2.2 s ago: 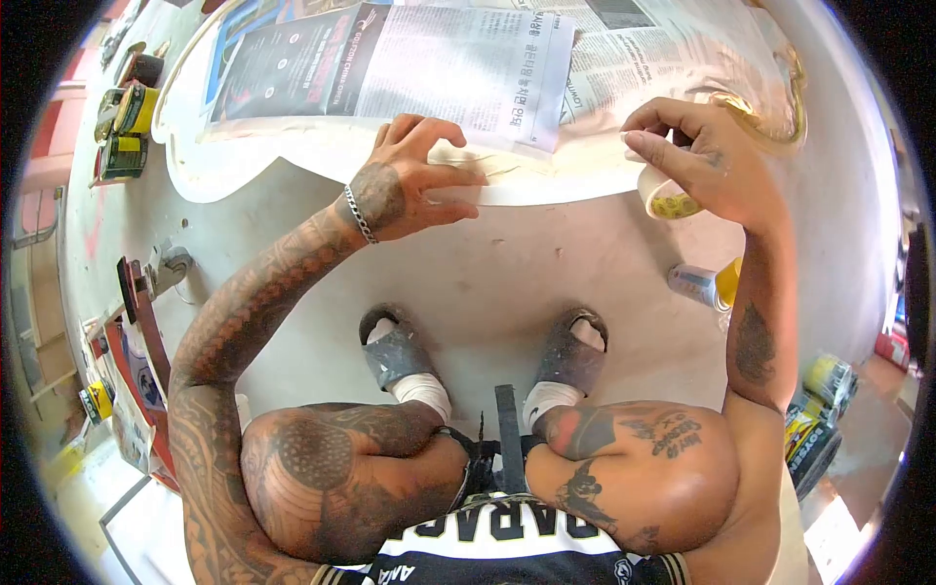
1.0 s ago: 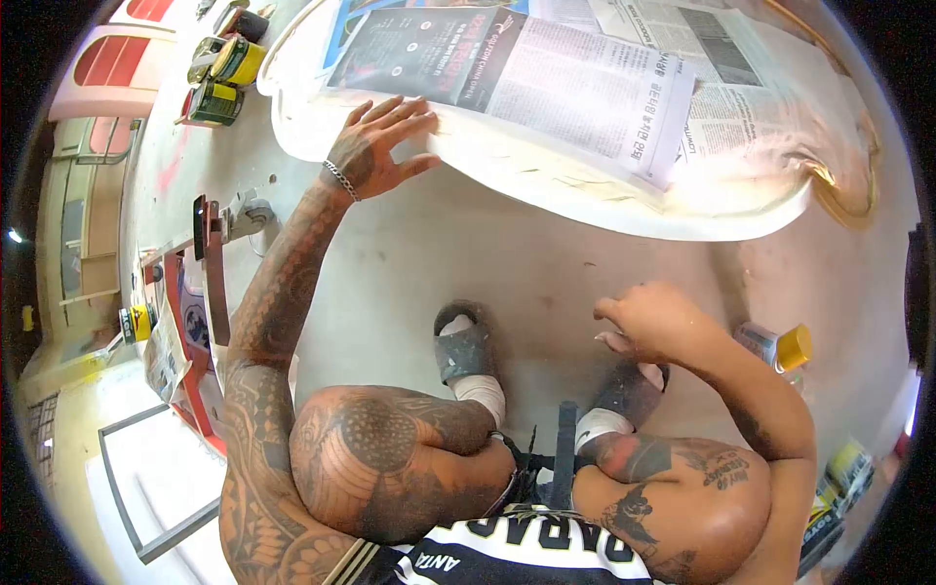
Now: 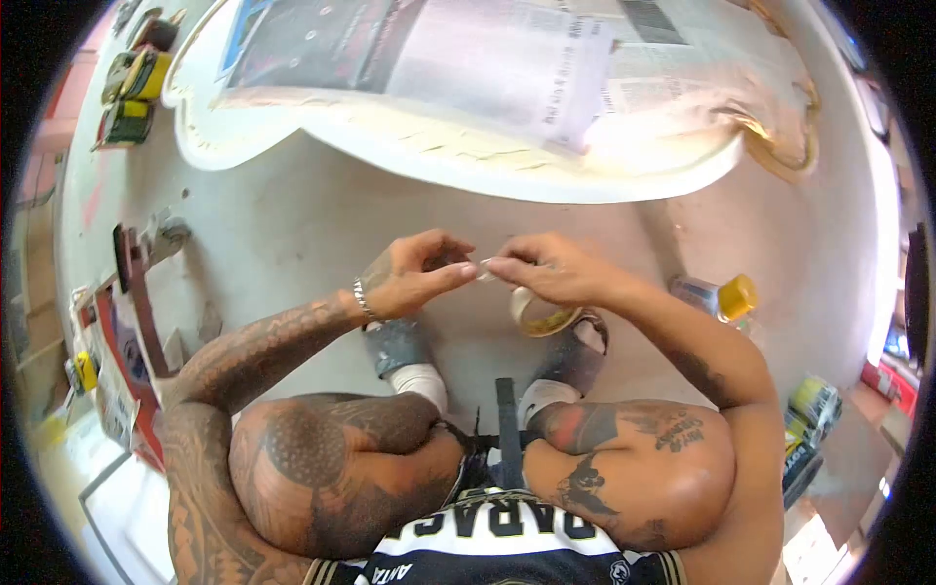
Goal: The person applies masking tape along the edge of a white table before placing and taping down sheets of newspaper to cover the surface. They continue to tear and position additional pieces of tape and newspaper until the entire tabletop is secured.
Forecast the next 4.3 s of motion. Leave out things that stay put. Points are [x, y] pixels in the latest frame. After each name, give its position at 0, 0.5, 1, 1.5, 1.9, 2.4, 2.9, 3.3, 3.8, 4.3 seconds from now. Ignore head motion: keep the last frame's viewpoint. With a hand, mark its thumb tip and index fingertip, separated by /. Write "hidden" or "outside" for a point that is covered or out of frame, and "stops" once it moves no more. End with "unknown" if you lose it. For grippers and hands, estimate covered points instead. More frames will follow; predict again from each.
masking tape roll: [544, 312] [537, 318] [519, 321] [501, 323] [488, 325] [507, 335] [498, 261] [488, 261] [489, 289] [484, 276]
small masking tape scrap: [484, 269] [473, 294] [478, 286] [467, 289] hidden hidden hidden hidden hidden hidden
left hand: [468, 274]/[465, 252] [468, 278]/[474, 276] [471, 276]/[470, 272] [461, 287]/[466, 288] [457, 287]/[458, 268] [399, 257]/[404, 253] [430, 257]/[431, 235] [463, 276]/[458, 229] [467, 276]/[463, 270] [454, 256]/[446, 247]
right hand: [487, 263]/[498, 276] [482, 288]/[501, 283] [487, 304]/[492, 279] [479, 308]/[483, 284] [478, 281]/[472, 280] [478, 300]/[469, 296] [493, 283]/[488, 236] [485, 289]/[482, 244] [480, 306]/[472, 265] [475, 304]/[455, 269]

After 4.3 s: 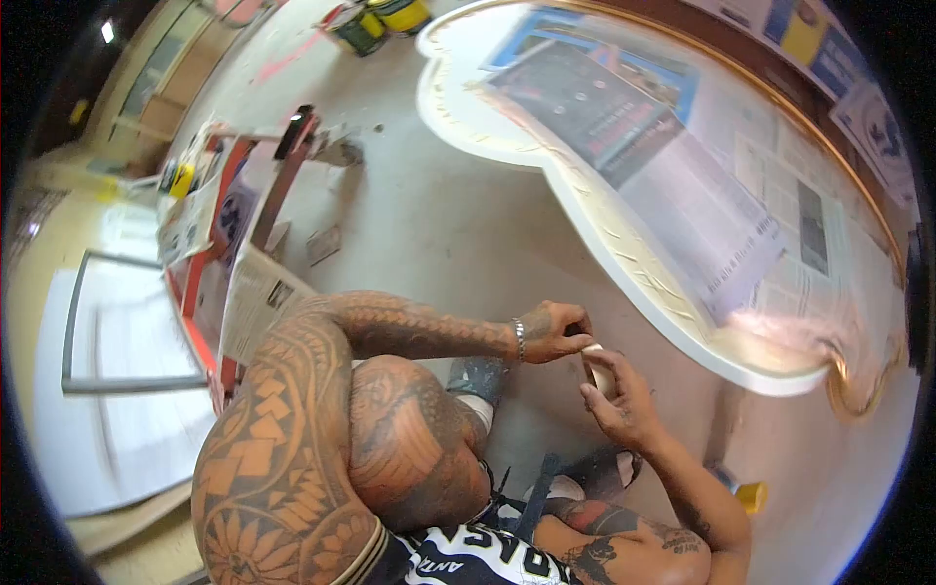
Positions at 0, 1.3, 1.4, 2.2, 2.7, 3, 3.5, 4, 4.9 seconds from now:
masking tape roll: [600, 371] [552, 320] [536, 313] [463, 235] [470, 247] stops
large newspaper sheet with taped edge: [260, 300] [248, 270] [232, 259] [134, 255] [103, 286] [137, 418] [142, 420] [139, 427] [119, 163]
tangled masking tape strip: hidden hidden hidden [248, 258] [248, 258] [248, 258] [239, 252] [267, 259] [289, 258]
left hand: [589, 343]/[584, 332] [291, 277]/[289, 280] [263, 258]/[261, 267] [57, 201]/[55, 206] unknown
right hand: [587, 387]/[591, 354] [539, 343]/[532, 332] [523, 338]/[517, 330] [463, 256]/[449, 259] [383, 225]/[376, 218] [238, 187]/[215, 183] [246, 260]/[245, 262] [309, 260]/[309, 264] [284, 57]/[293, 66]

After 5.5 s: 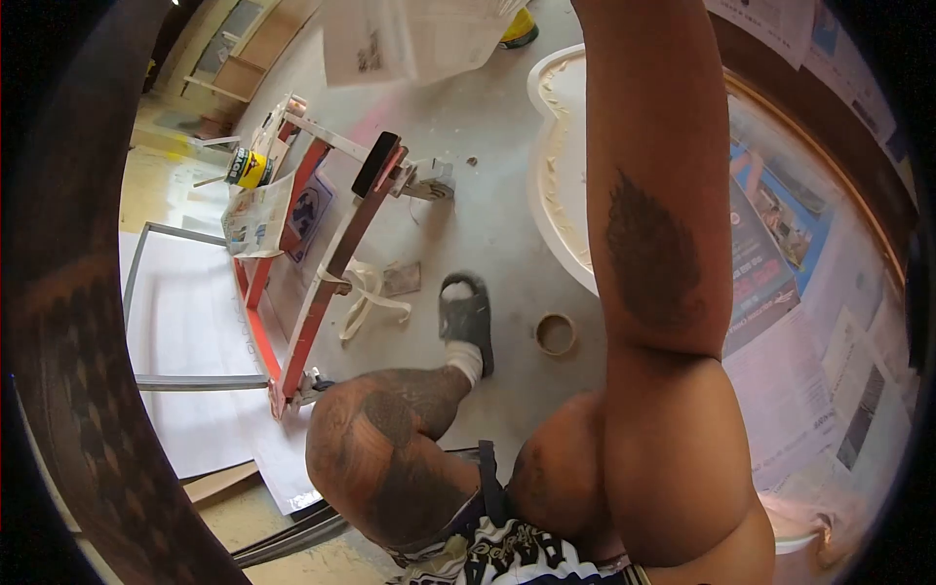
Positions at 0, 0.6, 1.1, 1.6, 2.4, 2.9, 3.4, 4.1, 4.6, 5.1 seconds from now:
large newspaper sheet with taped edge: hidden hidden hidden [820, 49] [835, 192] [824, 130] [802, 65] [697, 157] [708, 190] [715, 169]

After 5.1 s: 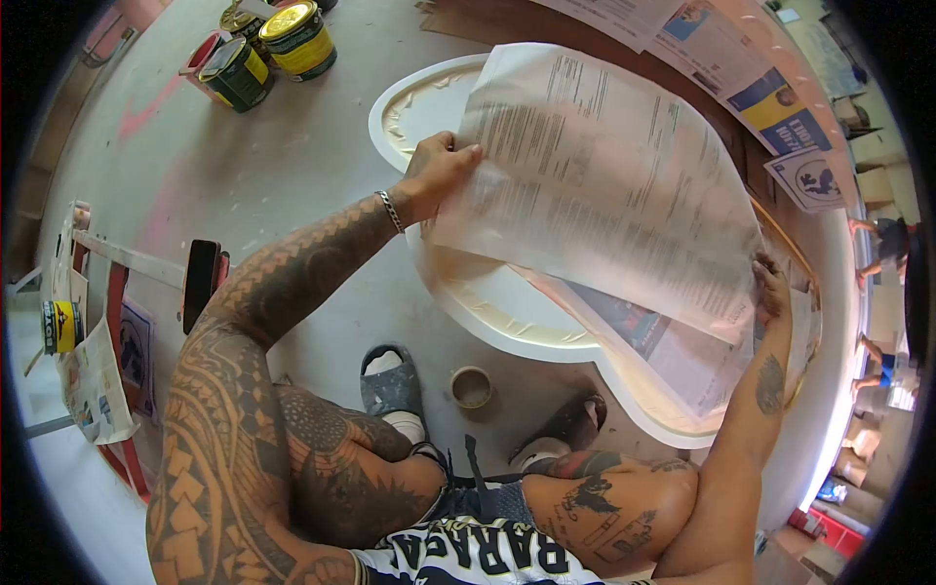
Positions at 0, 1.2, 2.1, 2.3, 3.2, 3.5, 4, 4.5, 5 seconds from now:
large newspaper sheet with taped edge: [600, 190] [597, 207] [620, 229] [623, 230] [614, 237] [621, 231] [619, 228] stops
left hand: [478, 149]/[470, 146] [452, 172]/[434, 157] [637, 122]/[643, 117] [635, 129]/[639, 124] [665, 137]/[660, 128] [678, 134]/[676, 126] [672, 130]/[670, 127] [666, 122]/[667, 119] [637, 118]/[644, 109]
right hand: [756, 264]/[756, 251] [735, 258]/[735, 246] [751, 271]/[751, 261] [755, 277]/[756, 265] [677, 140]/[673, 137] [682, 134]/[674, 133] [700, 149]/[706, 150] [739, 205]/[726, 222] [739, 231]/[727, 230]

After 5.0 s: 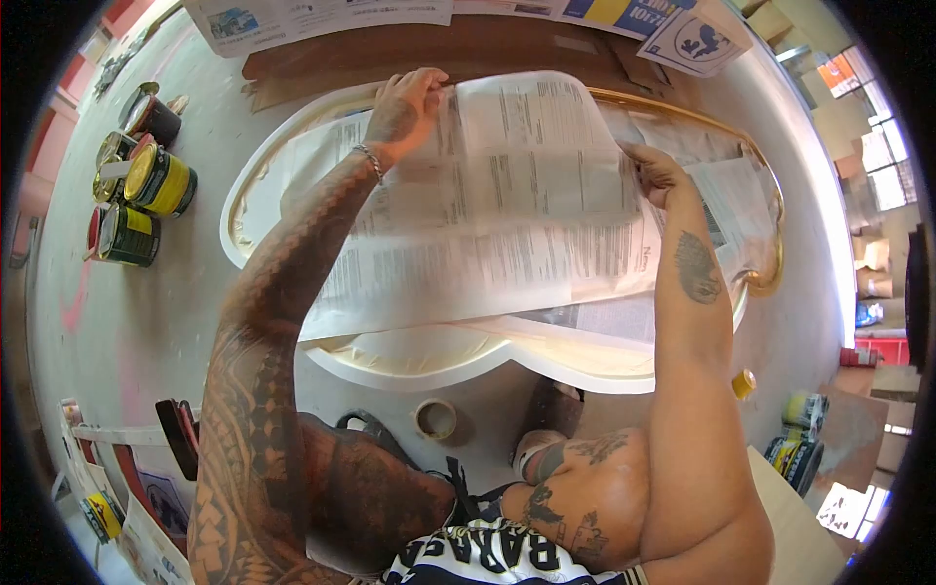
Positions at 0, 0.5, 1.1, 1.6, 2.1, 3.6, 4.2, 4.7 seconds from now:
large newspaper sheet with taped edge: [475, 212] [469, 226] [471, 227] [465, 233] [466, 236] [459, 242] [447, 246] [444, 251]
left hand: [437, 95]/[441, 81] [452, 148]/[455, 122] unknown
right hand: [618, 139]/[608, 144] [630, 152]/[620, 159] [628, 180]/[624, 187] [626, 179]/[621, 184] [623, 187]/[620, 196] [640, 212]/[635, 227] [633, 218]/[629, 225] [637, 252]/[632, 262]

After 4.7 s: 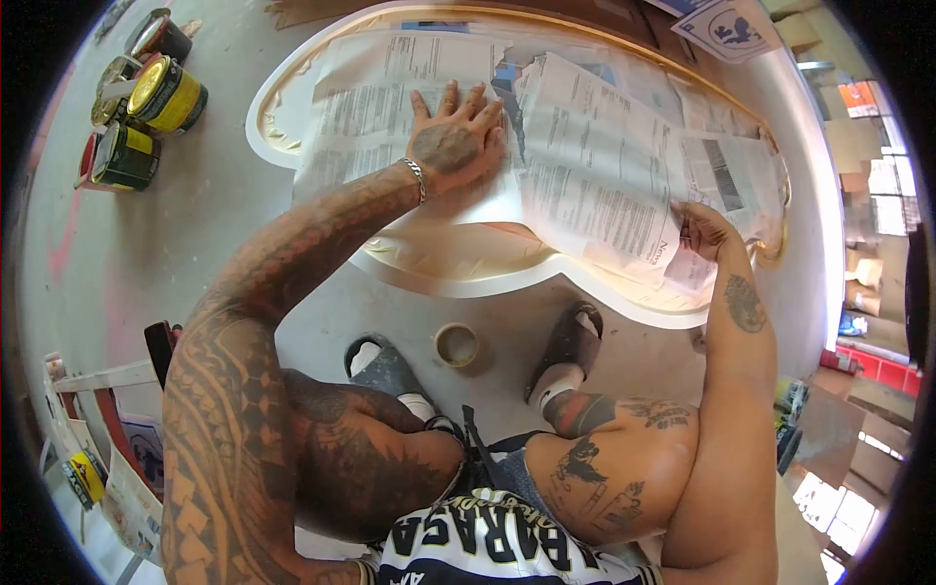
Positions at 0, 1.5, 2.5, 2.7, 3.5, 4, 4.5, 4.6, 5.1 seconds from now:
large newspaper sheet with taped edge: [494, 164] [480, 157] [471, 105] [477, 95] [500, 98] [522, 78] [134, 153] [110, 192] [188, 384]
torn newspaper half: hidden hidden hidden hidden hidden [654, 134] [609, 142] [602, 136] [578, 143]
left hand: [493, 132]/[494, 101] [517, 244]/[528, 192] [513, 172]/[524, 160] [537, 164]/[534, 155] [521, 193]/[516, 193] [541, 144]/[530, 140] unknown
right hand: [676, 194]/[666, 205] [706, 252]/[702, 238] [575, 173]/[578, 170] [580, 167]/[581, 163] [578, 187]/[581, 186] [641, 157]/[642, 149] [661, 142]/[659, 135] [655, 141]/[652, 134] [614, 120]/[611, 118]

